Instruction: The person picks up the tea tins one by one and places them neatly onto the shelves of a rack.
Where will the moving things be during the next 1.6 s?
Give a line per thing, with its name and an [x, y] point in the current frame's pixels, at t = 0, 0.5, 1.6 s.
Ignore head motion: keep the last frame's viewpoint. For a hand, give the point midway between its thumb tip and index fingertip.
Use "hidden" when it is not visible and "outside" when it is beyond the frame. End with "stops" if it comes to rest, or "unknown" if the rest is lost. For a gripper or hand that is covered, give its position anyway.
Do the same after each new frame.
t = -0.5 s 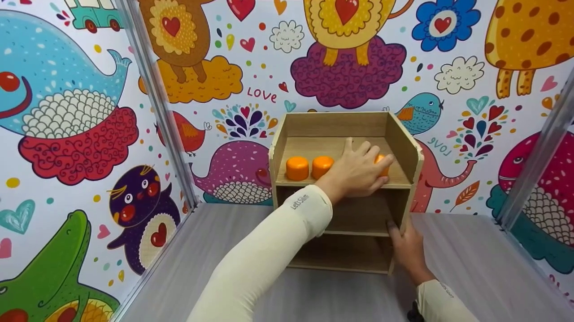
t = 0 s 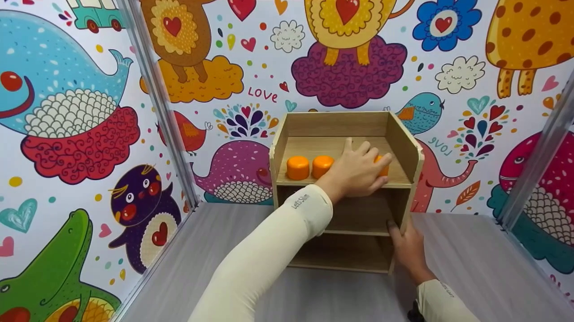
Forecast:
left hand: [389, 171] [391, 172] [397, 192]

